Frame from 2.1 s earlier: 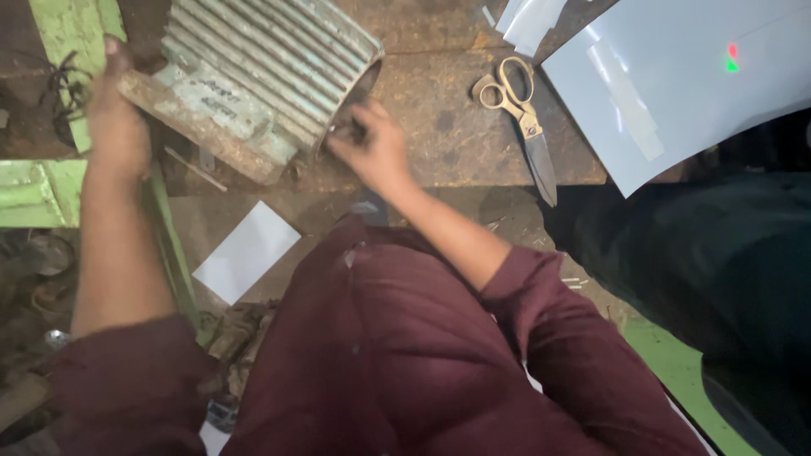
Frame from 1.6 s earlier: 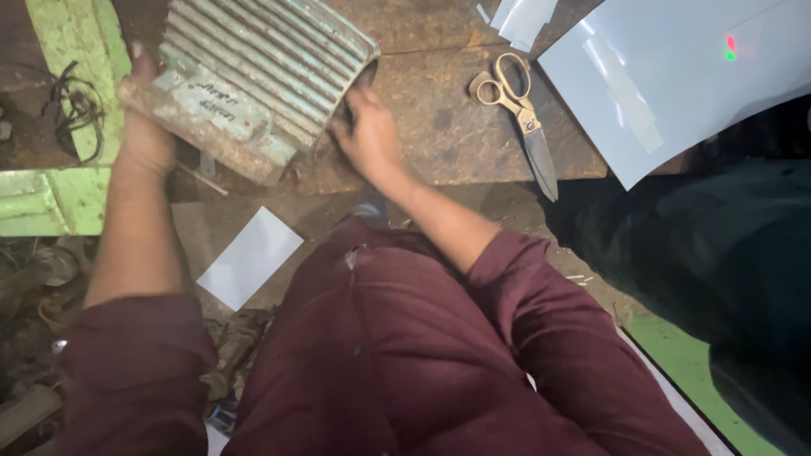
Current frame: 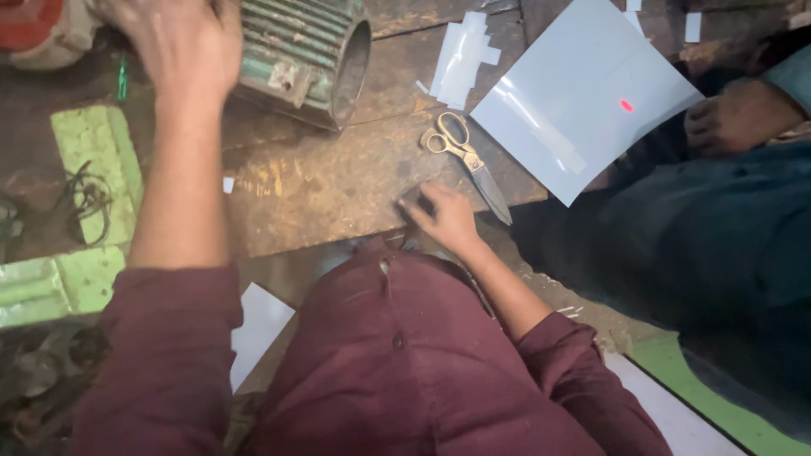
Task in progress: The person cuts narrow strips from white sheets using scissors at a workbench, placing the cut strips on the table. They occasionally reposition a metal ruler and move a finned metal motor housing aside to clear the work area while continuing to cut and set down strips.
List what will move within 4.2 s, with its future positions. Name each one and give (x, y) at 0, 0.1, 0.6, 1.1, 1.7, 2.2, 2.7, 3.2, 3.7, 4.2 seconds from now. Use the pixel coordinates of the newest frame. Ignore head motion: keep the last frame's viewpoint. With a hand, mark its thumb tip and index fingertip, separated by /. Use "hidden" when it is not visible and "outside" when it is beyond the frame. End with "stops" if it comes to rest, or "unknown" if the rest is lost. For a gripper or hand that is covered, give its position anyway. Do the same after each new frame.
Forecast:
green finned metal motor housing: (289, 53) (296, 47) (310, 43) (303, 67) (280, 99) (264, 88) (254, 79) stops
narrow white strip: hidden hidden hidden hidden hidden (466, 100) (374, 198) (360, 233) (357, 229) (351, 229)
left hand: (225, 3)/(206, 1) (249, 14)/(234, 35) outside outside (329, 24)/(301, 21) (306, 54)/(294, 28) (369, 193)/(368, 180) (364, 201)/(369, 190) (349, 204)/(350, 188) (353, 207)/(354, 195)
right hand: (405, 207)/(422, 200) (408, 209)/(420, 196) (417, 206)/(426, 196) (423, 191)/(433, 186) (443, 115)/(464, 87) (473, 103)/(478, 94) (394, 203)/(394, 184) (391, 226)/(396, 207) outside outside

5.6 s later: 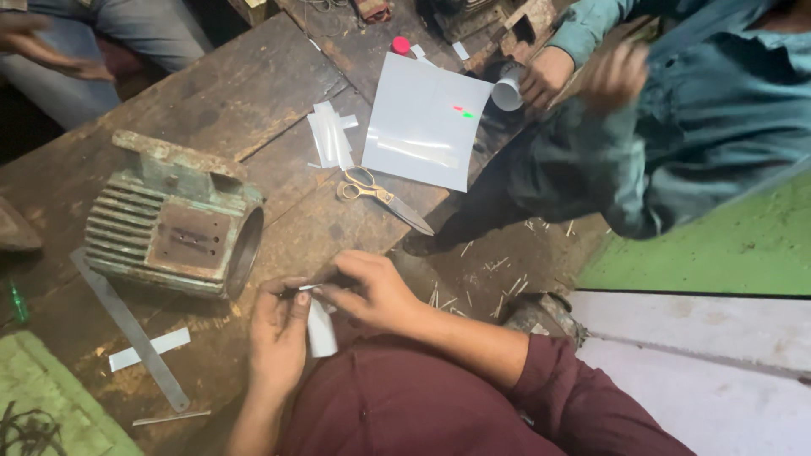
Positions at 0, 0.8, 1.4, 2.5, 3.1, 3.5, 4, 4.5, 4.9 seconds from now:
brass-handled scissors: (381, 195) (381, 195) (381, 195) (376, 194) (400, 226) (399, 234) (387, 251) (398, 244) (382, 232)
narrow white strip: (319, 323) (327, 290) (328, 323) (347, 222) (326, 237) (327, 237) (345, 243) (361, 255) (324, 237)
left hand: (305, 297)/(300, 282) (326, 298)/(309, 278) (323, 299)/(324, 287) (348, 227)/(345, 217) (358, 260)/(352, 228) (360, 261)/(356, 236) (362, 283)/(372, 263) (348, 232)/(343, 225) (357, 254)/(354, 231)
right hand: (323, 295)/(322, 281) (356, 286)/(354, 268) (347, 311)/(339, 293) (367, 216)/(373, 193) (369, 225)/(367, 215) (372, 232)/(364, 223) (352, 235)/(347, 233) (363, 235)/(365, 223) (367, 224)/(369, 208)

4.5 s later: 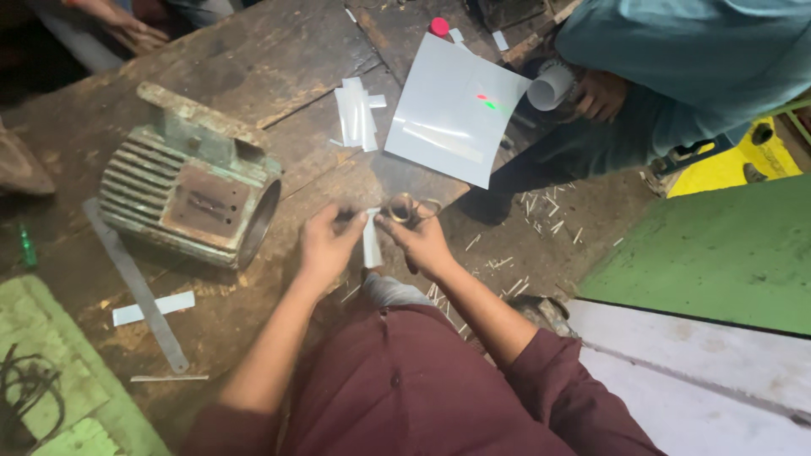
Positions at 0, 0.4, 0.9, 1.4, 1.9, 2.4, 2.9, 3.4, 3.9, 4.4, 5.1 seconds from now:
green finned metal motor housing: (193, 184) (193, 184) (193, 184) (193, 184) (193, 184) (193, 184) (193, 184) (204, 196) (203, 203) (247, 178) (208, 197)
brass-handled scissors: (412, 233) (396, 217) (412, 214) (395, 183) stops
narrow white strip: (371, 238) (336, 215) (339, 214) (314, 239) (323, 238) (276, 225) (274, 227) hidden hidden hidden hidden
left hand: (361, 214)/(357, 206) (367, 237)/(367, 213) (370, 241)/(368, 209) (362, 221)/(367, 203) (300, 241)/(288, 232) (259, 326)/(248, 322) (226, 347)/(219, 341) (147, 258)/(130, 255) (174, 219)/(131, 216) (256, 287)/(246, 268) (260, 276)/(237, 261)
right hand: (377, 219)/(379, 206) (380, 207)/(385, 191) (376, 210)/(370, 199) (382, 183)/(392, 152) (326, 247)/(312, 226) (258, 224)/(254, 206) (273, 235)/(277, 217) (267, 237)/(265, 216) (302, 195)/(287, 191) (320, 102)/(297, 121) (322, 158)/(305, 166)

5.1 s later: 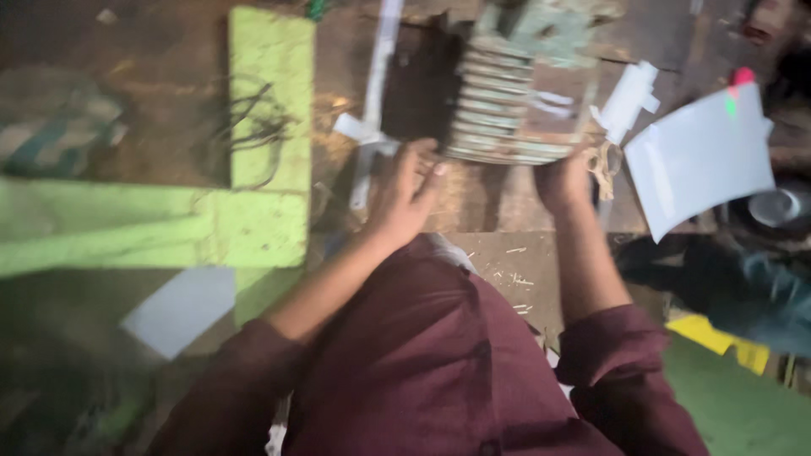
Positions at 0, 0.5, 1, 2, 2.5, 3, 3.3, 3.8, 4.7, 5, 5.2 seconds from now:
brass-handled scissors: (603, 181) (603, 181) (603, 181) (603, 181) (603, 181) (603, 181) (603, 181) (603, 181) (592, 178) (575, 211) (574, 212)
narrow white strip: hidden (601, 107) (512, 179) (533, 251) (542, 243) (520, 211) (537, 231) (529, 233) (508, 147) (509, 159) (509, 162)
left hand: (439, 168)/(426, 139) (416, 155)/(398, 131) (508, 229)/(508, 213) (541, 222)/(543, 211) (549, 225)/(542, 214) (517, 218)/(512, 189) (528, 224)/(536, 212) (528, 219)/(530, 212) (539, 176)/(545, 167) (514, 212)/(534, 176) (512, 207)/(534, 175)
right hand: (562, 111)/(532, 103) (578, 111)/(587, 90) (510, 228)/(502, 212) (558, 229)/(569, 219) (559, 232)/(561, 225) (546, 219)/(553, 202) (548, 233)/(557, 225) (544, 231)/(555, 228) (567, 168)/(608, 142) (545, 183)/(556, 173) (542, 189)/(542, 174)

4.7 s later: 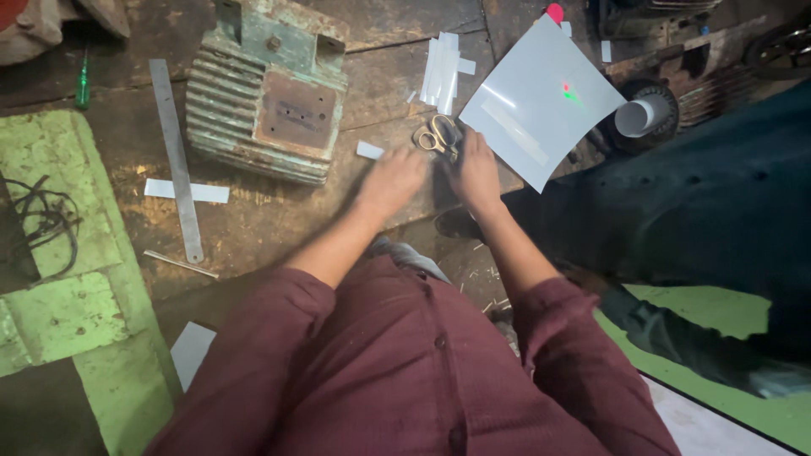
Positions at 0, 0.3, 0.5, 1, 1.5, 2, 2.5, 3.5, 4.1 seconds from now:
brass-handled scissors: (451, 153) (458, 190) (461, 191) (463, 171) (474, 199) (453, 180) (458, 198) (458, 159) (458, 159)
narrow white strip: (378, 153) (385, 163) (388, 166) (382, 164) (431, 176) (383, 157) (389, 168) (359, 192) hidden
left hand: (418, 169)/(422, 159) (412, 211)/(416, 171) (409, 206)/(415, 170) (418, 201)/(424, 178) (431, 199)/(418, 184) (419, 180)/(421, 168) (408, 212)/(415, 183) (346, 190)/(340, 180) (273, 254)/(265, 240)
right hand: (437, 152)/(460, 114) (428, 173)/(435, 161) (431, 180)/(426, 166) (431, 155)/(436, 140) (436, 183)/(440, 178) (434, 166)/(442, 151) (432, 185)/(428, 172) (367, 206)/(358, 178) (311, 144)/(309, 122)

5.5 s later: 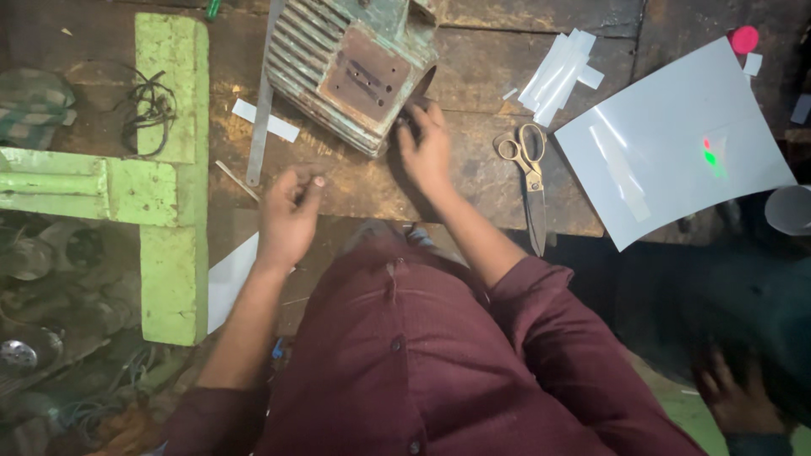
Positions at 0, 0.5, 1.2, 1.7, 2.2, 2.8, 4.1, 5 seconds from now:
narrow white strip: hidden (544, 72) (436, 185) (456, 209) (454, 217) (468, 212) (466, 237) (508, 201)
left hand: (321, 180)/(322, 170) (339, 174)/(343, 164) (438, 211)/(443, 189) (451, 199)/(456, 188) (462, 193)/(462, 178) (458, 226)/(467, 187) (477, 217)/(480, 204) (499, 192)/(499, 181)
right hand: (402, 119)/(402, 99) (492, 103)/(527, 78) (466, 220)/(460, 203) (472, 223)/(475, 201) (481, 199)/(484, 191) (483, 217)/(489, 212) (495, 226)/(499, 219) (515, 199)/(520, 196)

